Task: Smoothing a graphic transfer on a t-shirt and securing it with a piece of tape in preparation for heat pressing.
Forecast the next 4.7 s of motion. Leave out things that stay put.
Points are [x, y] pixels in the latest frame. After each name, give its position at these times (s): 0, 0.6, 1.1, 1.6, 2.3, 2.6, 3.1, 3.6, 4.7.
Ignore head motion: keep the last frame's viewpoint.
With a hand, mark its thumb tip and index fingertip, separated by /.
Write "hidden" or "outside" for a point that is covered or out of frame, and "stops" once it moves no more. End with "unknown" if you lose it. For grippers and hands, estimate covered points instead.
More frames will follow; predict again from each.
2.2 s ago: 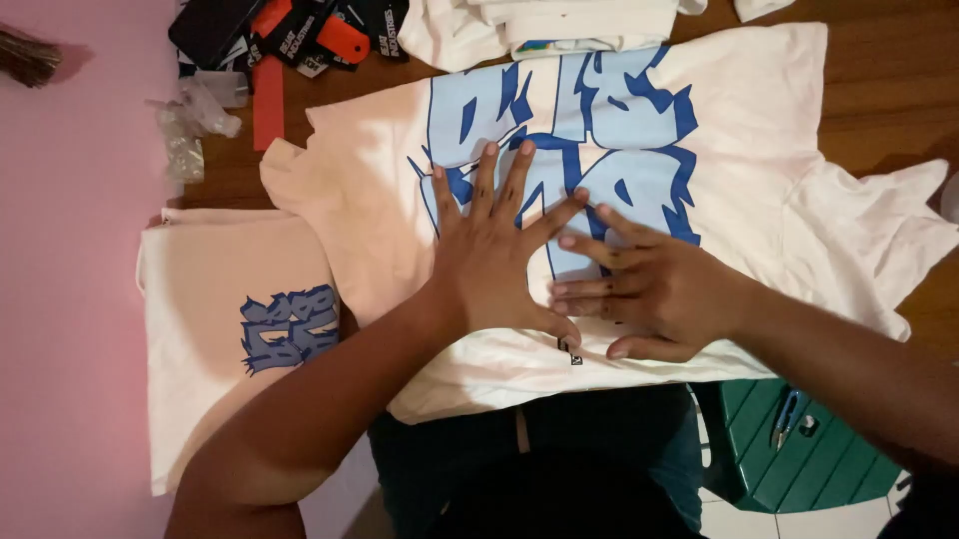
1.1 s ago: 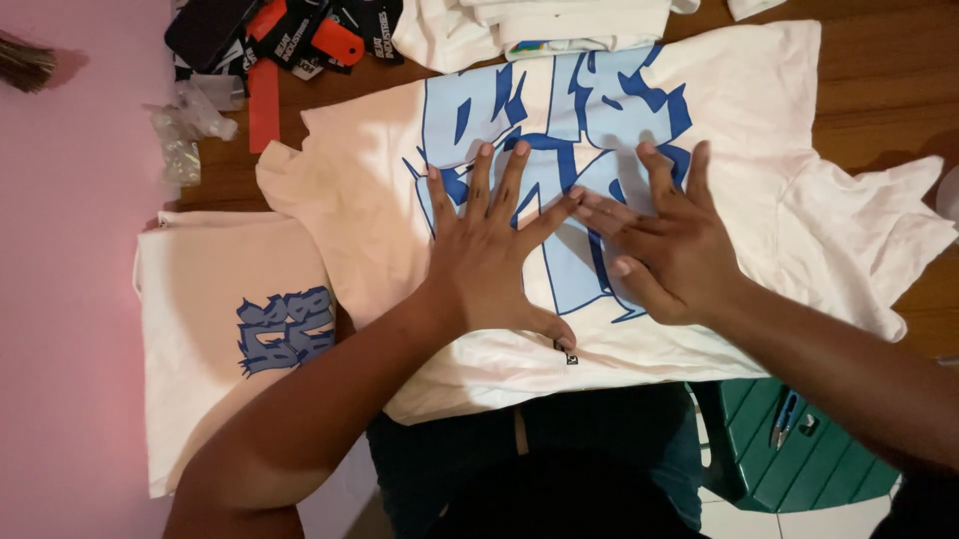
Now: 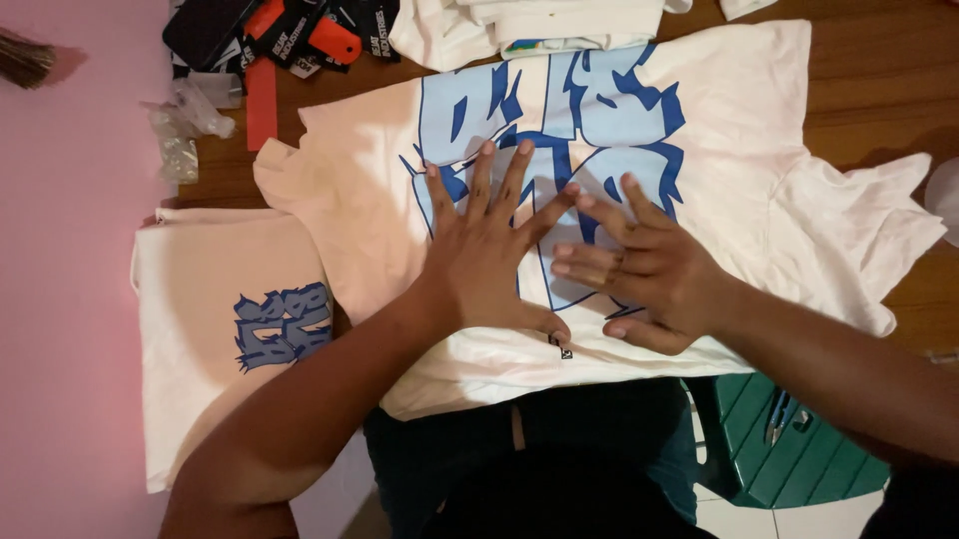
piece of clear tape: [580, 264] [565, 286] [573, 235] [591, 210] [592, 227] [591, 239] [591, 233] [580, 273] [564, 277]
right hand: [605, 326]/[559, 272] [593, 344]/[542, 294] [588, 286]/[550, 230] [606, 253]/[573, 204] [612, 274]/[571, 228] [613, 292]/[570, 240] [611, 291]/[570, 229] [605, 334]/[561, 279] [595, 342]/[548, 295]

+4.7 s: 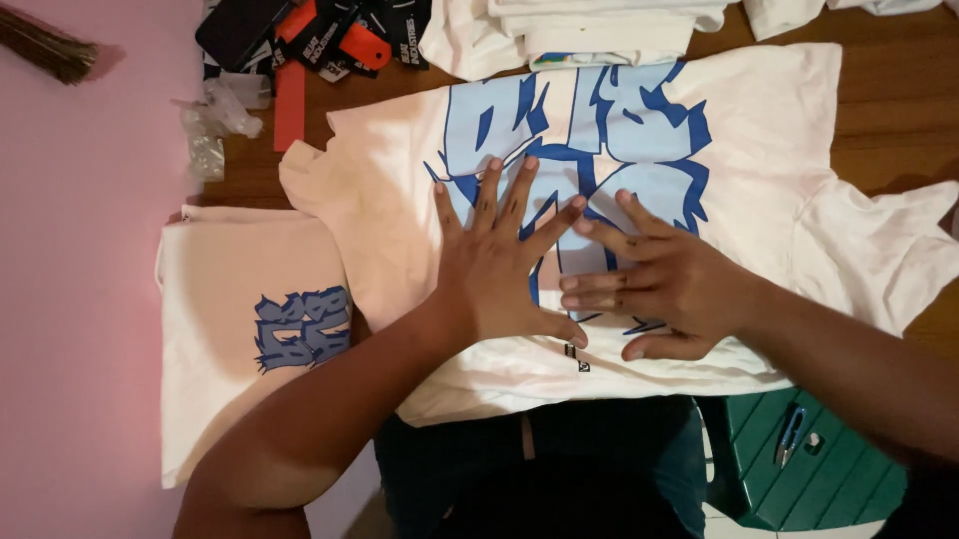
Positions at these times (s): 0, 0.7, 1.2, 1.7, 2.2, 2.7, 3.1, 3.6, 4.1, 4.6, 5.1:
piece of clear tape: [587, 292] [595, 229] [581, 251] [601, 219] [584, 276] [593, 250] [611, 217] [578, 269] [601, 223] [638, 175] [619, 151]
left hand: [586, 342]/[582, 194] [586, 344]/[576, 187] [586, 342]/[575, 186] [585, 344]/[574, 187] [590, 343]/[577, 191] [589, 340]/[575, 188] [590, 343]/[576, 186] [588, 339]/[575, 187] [588, 343]/[575, 186] [591, 342]/[578, 186] [567, 228]/[551, 220]
right hand: [616, 359]/[570, 309] [616, 287]/[574, 222] [606, 323]/[562, 253] [614, 281]/[575, 212] [605, 334]/[561, 279] [612, 311]/[570, 251] [620, 272]/[585, 210] [600, 345]/[553, 271] [635, 277]/[579, 216] [728, 185]/[639, 207] [736, 81]/[602, 143]

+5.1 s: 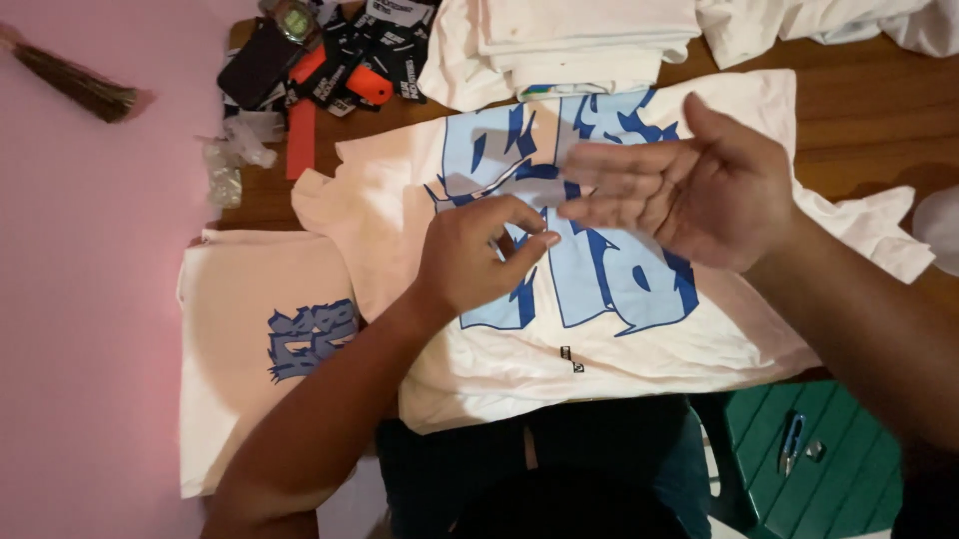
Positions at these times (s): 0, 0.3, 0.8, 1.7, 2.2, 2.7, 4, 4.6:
piece of clear tape: [593, 166] [563, 175] [559, 205] [562, 220] [560, 229] [561, 236] [553, 244] [552, 255]
left hand: [554, 238]/[539, 232] [521, 210]/[515, 198] [530, 207]/[528, 199] [504, 193]/[517, 194] [531, 232]/[538, 217] [527, 238]/[536, 229] [521, 232]/[527, 233] [522, 244]/[528, 242]
right hand: [689, 103]/[578, 159] [646, 115]/[544, 166] [623, 188]/[543, 201] [640, 197]/[550, 228] [625, 214]/[548, 249] [607, 222]/[560, 267] [595, 263]/[551, 277] [590, 267]/[541, 278]

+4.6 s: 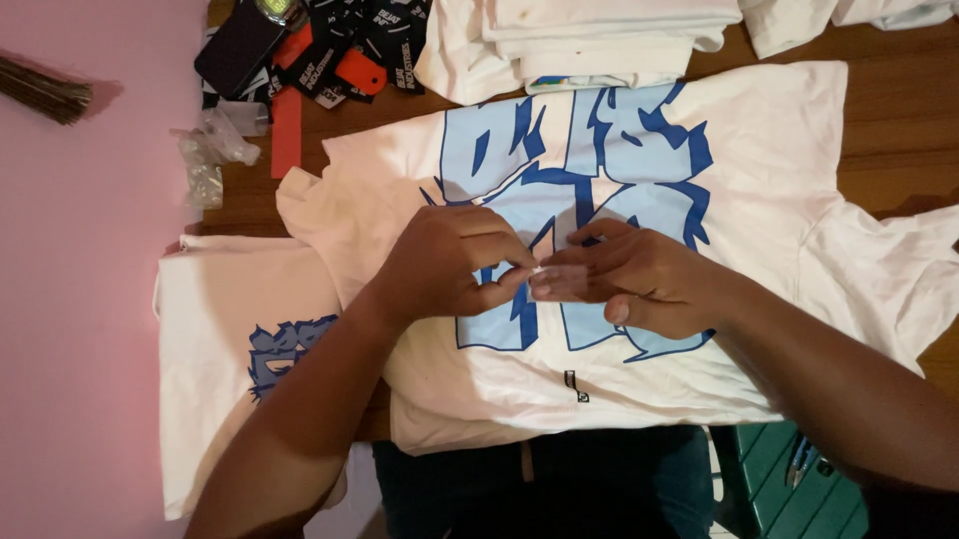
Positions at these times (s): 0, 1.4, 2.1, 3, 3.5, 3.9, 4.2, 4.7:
piece of clear tape: [559, 283] [555, 247] [547, 250] [542, 250] [550, 250] [561, 232] [562, 233] [550, 232]
left hand: [525, 267]/[532, 265] [525, 234]/[520, 230] [528, 240]/[517, 255] [519, 231]/[517, 245] [519, 228]/[538, 241] [523, 232]/[520, 223] [534, 236]/[524, 231] [515, 224]/[518, 238]
right hand: [601, 309]/[546, 307] [541, 311]/[569, 266] [542, 311]/[527, 255] [541, 348]/[521, 254] [542, 334]/[532, 245] [552, 322]/[539, 241] [548, 320]/[535, 242] [555, 328]/[530, 240]

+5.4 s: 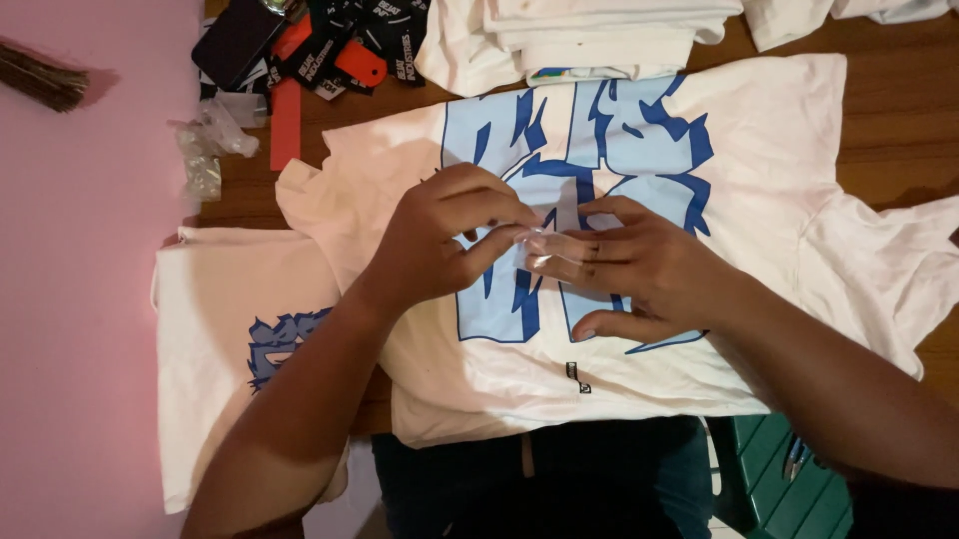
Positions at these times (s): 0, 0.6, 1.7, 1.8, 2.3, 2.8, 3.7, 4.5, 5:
piece of clear tape: [545, 253] [525, 228] [554, 232] [555, 227] [560, 222] [554, 227] [539, 251] [555, 237] [561, 230]
left hand: [526, 225]/[535, 223] [508, 199]/[518, 204] [513, 211]/[512, 181] [521, 233]/[515, 220] [538, 242]/[539, 232] [534, 238]/[529, 232] [524, 257]/[523, 254] [534, 267]/[536, 237] [532, 242]/[536, 231]
right hand: [571, 340]/[535, 271] [573, 315]/[539, 249] [572, 255]/[561, 243] [576, 247]/[565, 237] [582, 244]/[570, 227] [566, 260]/[563, 234] [552, 278]/[548, 263] [563, 263]/[555, 246] [571, 261]/[562, 240]

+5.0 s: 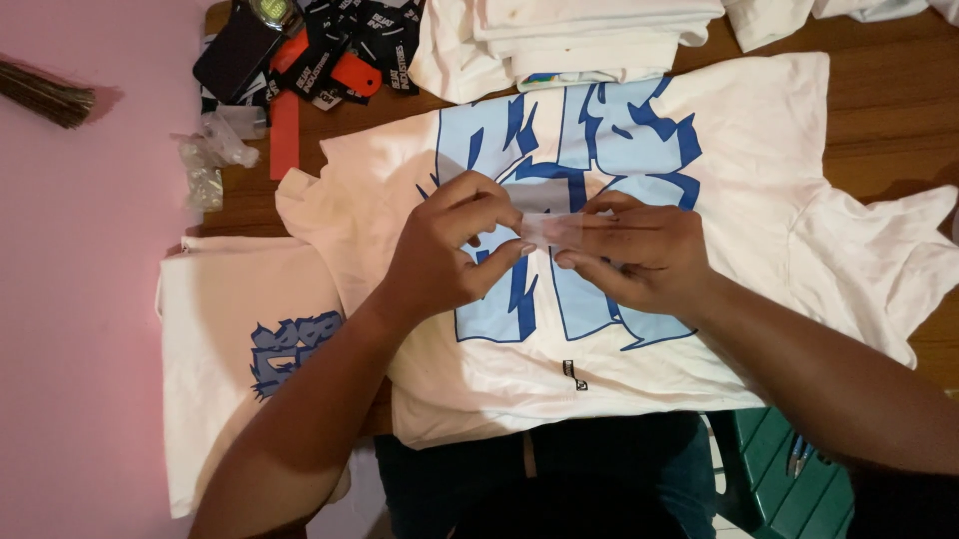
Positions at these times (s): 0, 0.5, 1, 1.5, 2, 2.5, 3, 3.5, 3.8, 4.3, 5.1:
right hand: [562, 259]/[553, 238] [571, 254]/[550, 226] [576, 253]/[557, 219] [574, 247]/[556, 212] [572, 252]/[554, 214] [573, 246]/[551, 214] [571, 248]/[553, 210] [566, 254]/[546, 219] [567, 254]/[549, 223] [571, 239]/[550, 204] [579, 233]/[550, 205]

